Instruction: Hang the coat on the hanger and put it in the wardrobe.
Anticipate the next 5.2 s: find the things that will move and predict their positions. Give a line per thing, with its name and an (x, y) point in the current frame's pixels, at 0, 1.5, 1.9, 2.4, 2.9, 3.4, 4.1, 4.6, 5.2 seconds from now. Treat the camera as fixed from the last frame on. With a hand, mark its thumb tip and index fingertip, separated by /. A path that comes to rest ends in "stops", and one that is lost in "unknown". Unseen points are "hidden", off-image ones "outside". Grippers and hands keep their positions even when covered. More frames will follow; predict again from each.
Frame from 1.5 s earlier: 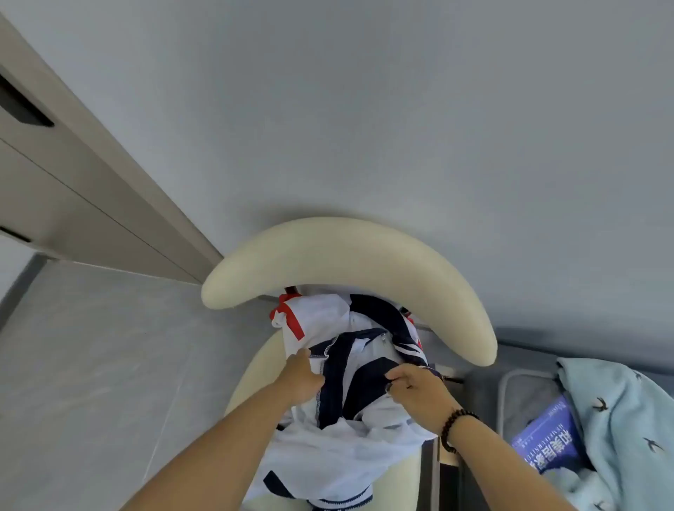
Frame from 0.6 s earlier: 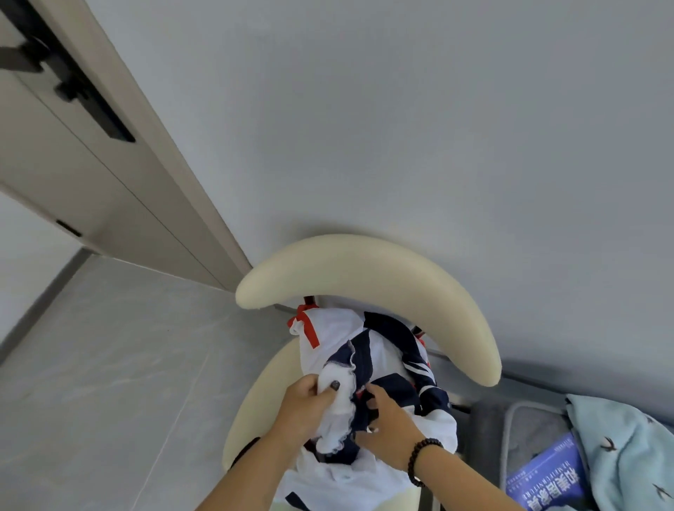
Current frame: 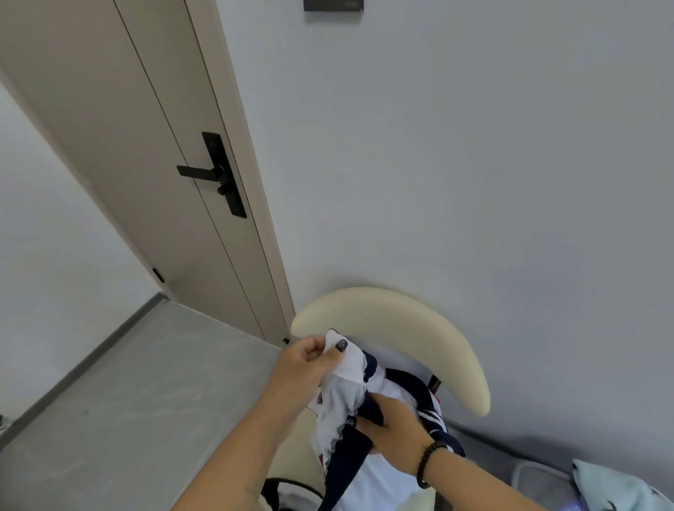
white and navy jacket: (358, 443) outside hidden hidden hidden hidden hidden hidden hidden

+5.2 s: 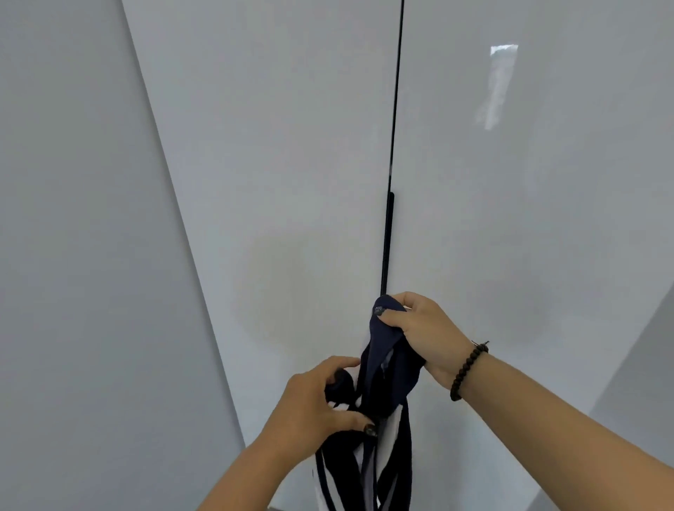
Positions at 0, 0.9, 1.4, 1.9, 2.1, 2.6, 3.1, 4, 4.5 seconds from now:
white and navy jacket: (374, 421) (370, 379) (348, 383) (316, 344) (274, 356) (259, 337) (230, 344) (346, 466) (443, 505)
white wardrobe door with black handle: (516, 253) (516, 253) (516, 253) (516, 253) (516, 253) (523, 231) (516, 261) (602, 314) outside
left hand: (373, 424)/(369, 365) (332, 355)/(340, 326) (283, 248)/(281, 243) (352, 364)/(350, 361) (285, 338)/(285, 333) (260, 319)/(255, 334) (242, 324)/(243, 323) (374, 451)/(380, 463) outside/(476, 487)
right hand: (376, 312)/(374, 310) (340, 251)/(343, 223) (314, 276)/(313, 284) (286, 191)/(275, 202) (333, 229)/(323, 226) (381, 270)/(381, 266) (383, 287)/(393, 268) (503, 451)/(496, 404) outside

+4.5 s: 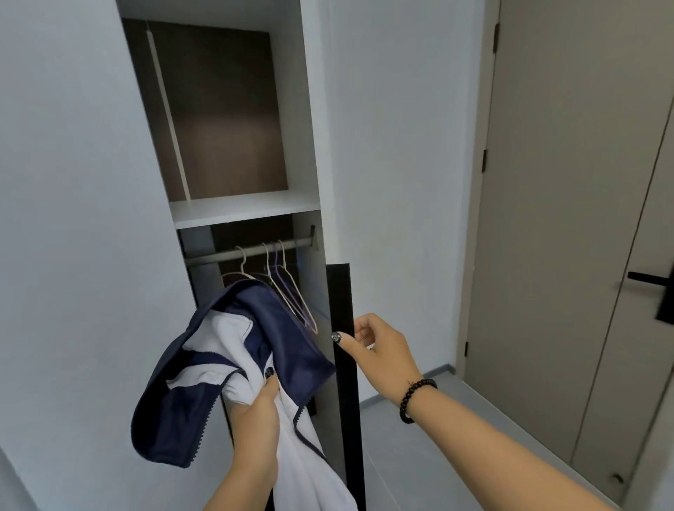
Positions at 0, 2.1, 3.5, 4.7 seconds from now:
white and navy jacket: (253, 390) (304, 363) (291, 422) outside
white wardrobe door with black handle: (337, 263) (380, 248) stops
plain white wardrobe door: (90, 269) (90, 269) (62, 324) outside
left hand: (275, 374)/(271, 375) (214, 327)/(223, 290) (176, 386)/(179, 366) outside
right hand: (337, 333)/(351, 334) (281, 367)/(291, 360) (290, 401)/(291, 398) outside/(167, 506)

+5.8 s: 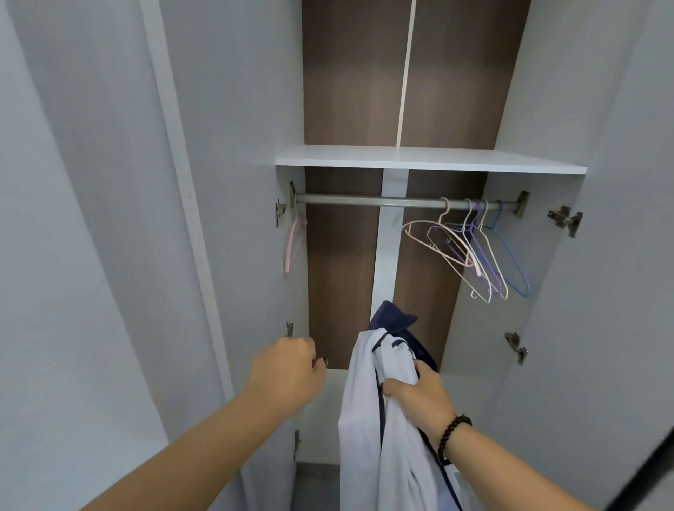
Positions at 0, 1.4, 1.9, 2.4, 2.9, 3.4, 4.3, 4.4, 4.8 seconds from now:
white and navy jacket: (392, 416) (510, 359) (446, 306) (402, 270) (403, 281) (454, 301) (497, 384) (493, 409) outside
plain white wardrobe door: (240, 248) (235, 235) stops
blue hanger: (508, 256) (508, 256) (508, 256) (502, 253) (510, 247) (545, 270) (624, 355) (638, 382) outside
left hand: (317, 351)/(310, 363) (477, 278)/(486, 282) unknown
right hand: (385, 388)/(389, 375) (554, 392)/(550, 380) (517, 297)/(510, 289) (491, 242)/(500, 238) (507, 228)/(504, 231) (546, 253)/(543, 255) (649, 340)/(656, 359) (673, 363)/(664, 372) outside

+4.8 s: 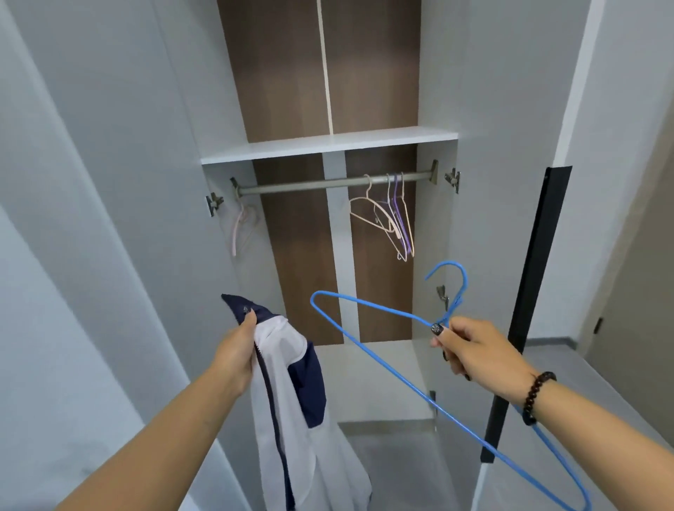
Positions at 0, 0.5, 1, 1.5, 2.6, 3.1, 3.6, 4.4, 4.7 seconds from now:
white and navy jacket: (295, 416) (212, 460) (279, 437) (437, 442) (383, 446) (416, 462) (416, 430) (376, 436) (406, 415)
blue hanger: (437, 363) (388, 393) (426, 399) (466, 405) (518, 348) (484, 340) (545, 239) (364, 336) (376, 325)
left hand: (255, 311)/(271, 322) (175, 337)/(189, 357) (263, 305)/(276, 334) (418, 294)/(414, 343) (377, 305)/(320, 326) (394, 307)/(346, 336) (410, 229)/(380, 285) (269, 360)/(234, 393) (288, 350)/(221, 369)
right hand: (437, 330)/(433, 348) (379, 345)/(405, 381) (418, 354)/(445, 388) (461, 352)/(486, 388) (503, 287)/(525, 334) (493, 294)/(483, 286) (408, 412)/(401, 341) (496, 338)/(489, 337) (505, 294)/(510, 291)

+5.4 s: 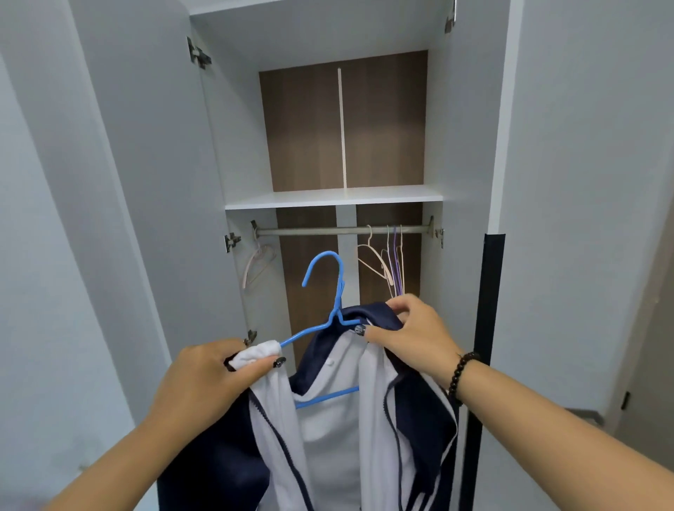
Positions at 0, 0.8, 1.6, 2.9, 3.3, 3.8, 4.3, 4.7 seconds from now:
white and navy jacket: (321, 427) (307, 439) (266, 450) (417, 360) (422, 338) (404, 300) (396, 291) (398, 291)
blue hanger: (332, 342) (327, 346) (279, 354) (422, 320) (432, 304) (431, 280) (421, 270) (422, 271)
left hand: (275, 360)/(251, 368) (260, 379)/(237, 379) (267, 362)/(262, 355) (410, 326)/(403, 338) (421, 327)/(411, 335) (390, 279)/(382, 275) (394, 257)/(388, 264) (404, 256)/(403, 260)
right hand: (365, 331)/(381, 316) (358, 350)/(353, 326) (310, 366)/(317, 382) (424, 341)/(423, 343) (430, 319)/(433, 324) (427, 294)/(426, 300) (416, 282)/(415, 286) (418, 285)/(417, 288)

